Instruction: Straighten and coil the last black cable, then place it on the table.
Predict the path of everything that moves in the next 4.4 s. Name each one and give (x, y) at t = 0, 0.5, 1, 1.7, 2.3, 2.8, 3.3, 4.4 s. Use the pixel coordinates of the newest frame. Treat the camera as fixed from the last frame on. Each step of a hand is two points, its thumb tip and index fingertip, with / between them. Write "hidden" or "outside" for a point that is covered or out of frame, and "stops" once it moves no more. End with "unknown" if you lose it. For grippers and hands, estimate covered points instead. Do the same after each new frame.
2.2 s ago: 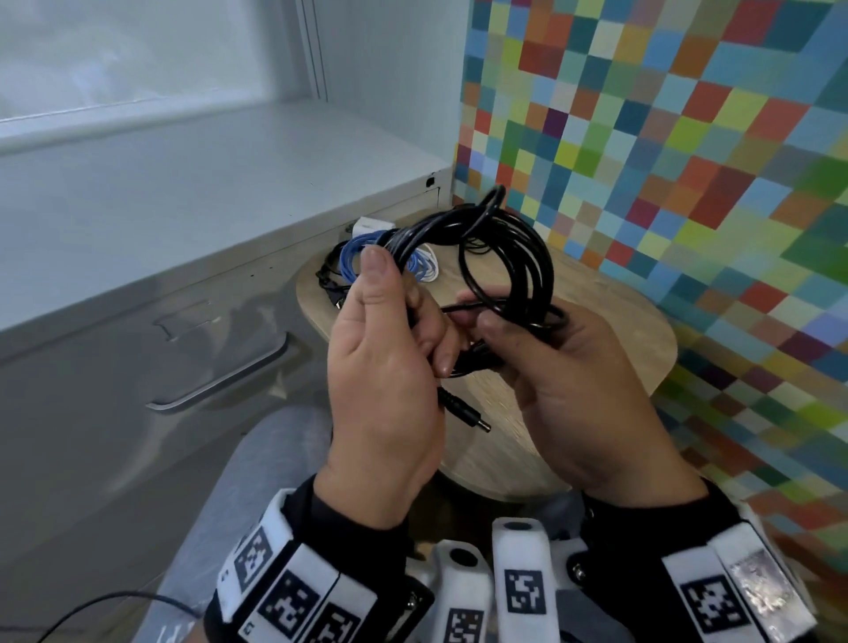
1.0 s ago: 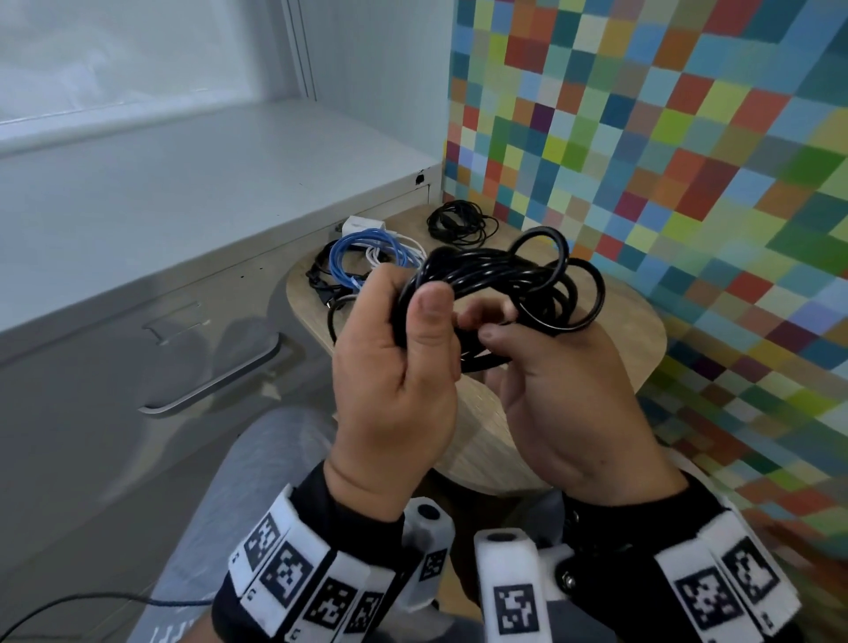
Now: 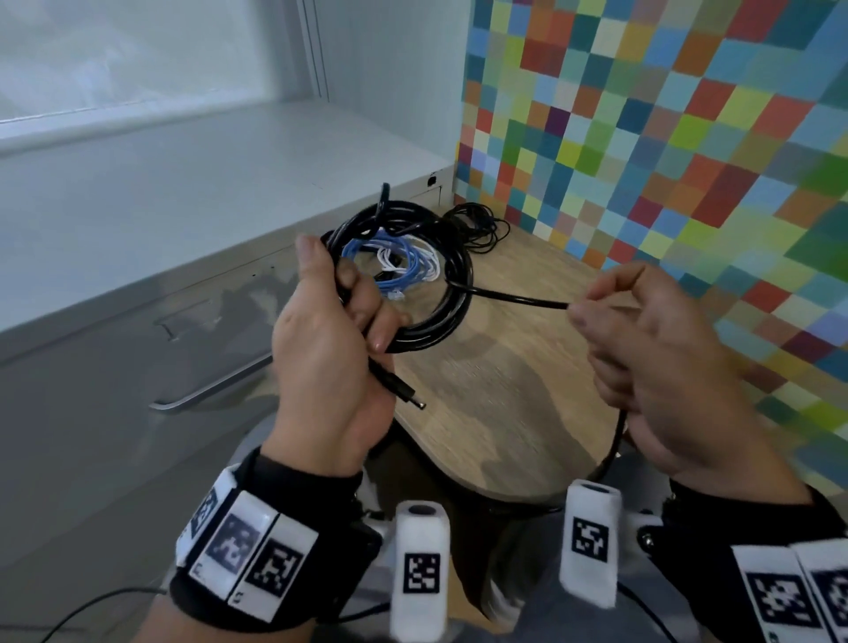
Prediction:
thick black power cable: (400, 276) (477, 281) (517, 295) (455, 269) (485, 278) (487, 292) (460, 284) (437, 232)
left hand: (307, 236)/(352, 284) (411, 249)/(443, 300) (477, 323)/(481, 323) (371, 251)/(427, 314) (417, 265)/(473, 332) (438, 278)/(446, 336) (426, 275)/(433, 323) (432, 275)/(446, 278)
right hand: (566, 306)/(583, 300) (514, 293)/(483, 332) (553, 293)/(536, 338) (599, 295)/(599, 285) (501, 326)/(489, 289) (505, 312)/(497, 298) (485, 317)/(517, 312) (549, 284)/(525, 236)

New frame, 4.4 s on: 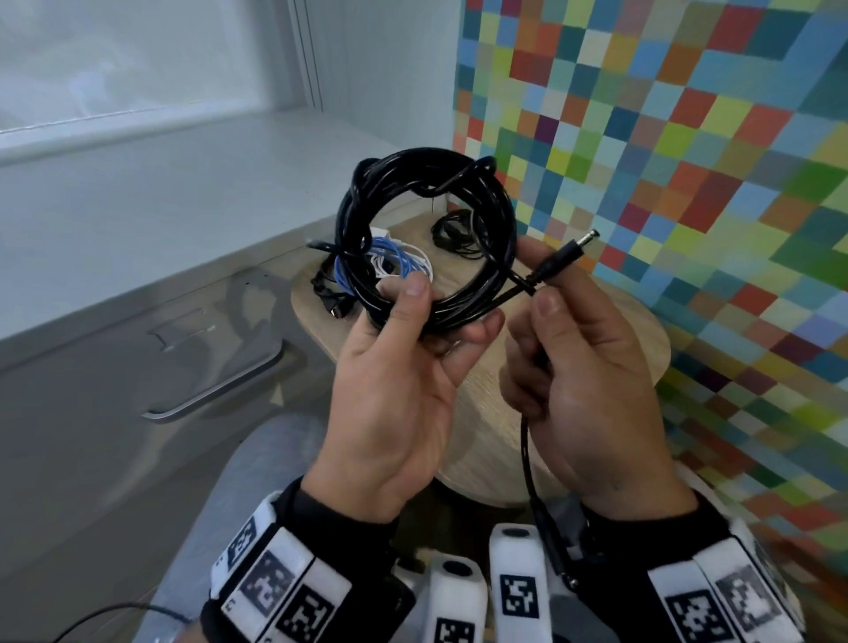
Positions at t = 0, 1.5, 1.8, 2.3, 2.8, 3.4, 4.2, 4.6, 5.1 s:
thick black power cable: (425, 241) (483, 298) (483, 308) (498, 335) (551, 307) (516, 312) (459, 318) (452, 329) (424, 326)
left hand: (420, 284)/(435, 286) (438, 293)/(480, 342) (444, 295)/(464, 345) (451, 325)/(433, 331) (493, 342)/(470, 396) (450, 347)/(472, 331) (409, 303)/(423, 294) (402, 307)/(409, 284) (392, 312)/(370, 280)
right hand: (536, 292)/(511, 245) (517, 330)/(509, 317) (506, 333)/(515, 296) (517, 334)/(537, 277) (563, 318)/(601, 266) (549, 319)/(556, 266) (512, 336)/(512, 294) (498, 352)/(494, 313) (467, 329)/(472, 295)

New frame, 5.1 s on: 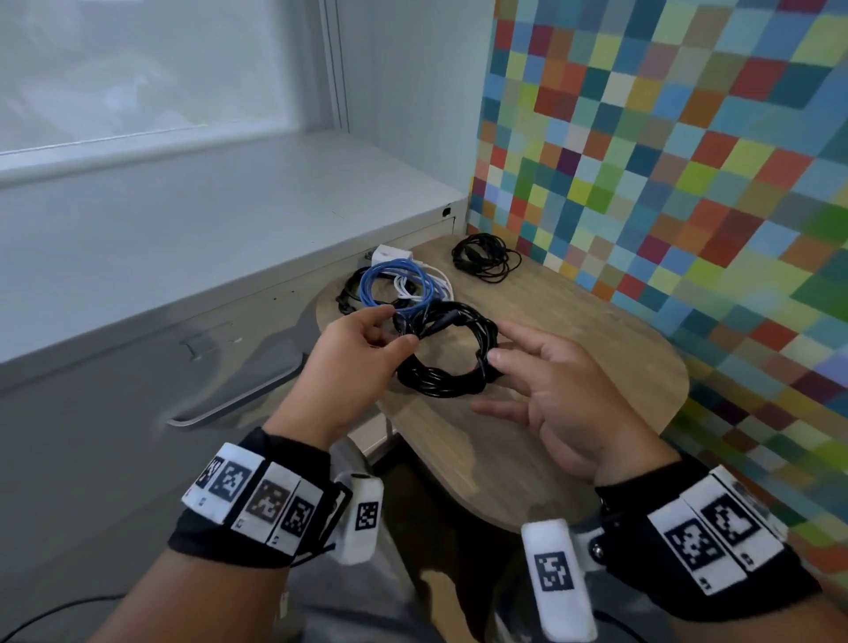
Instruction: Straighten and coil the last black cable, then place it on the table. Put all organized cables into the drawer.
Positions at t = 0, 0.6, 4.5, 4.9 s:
thick black power cable: (447, 349) (466, 353) (512, 369) hidden
left hand: (417, 334)/(396, 301) (426, 334)/(429, 327) unknown
right hand: (490, 354)/(494, 320) (485, 341)/(485, 297) unknown

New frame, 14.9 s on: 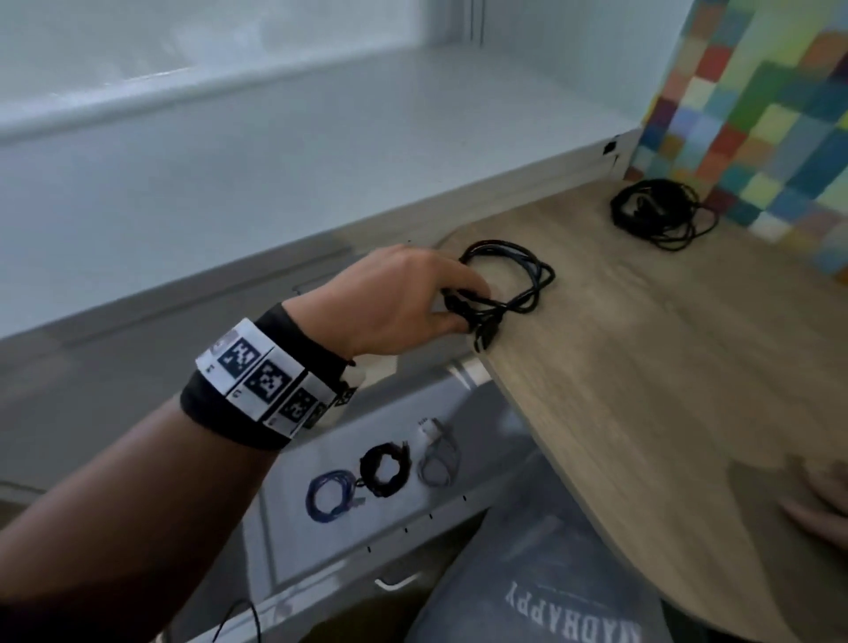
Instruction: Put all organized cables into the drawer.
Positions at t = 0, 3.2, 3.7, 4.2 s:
thin black coiled cable: (659, 212) (659, 212) (649, 219) (637, 230)

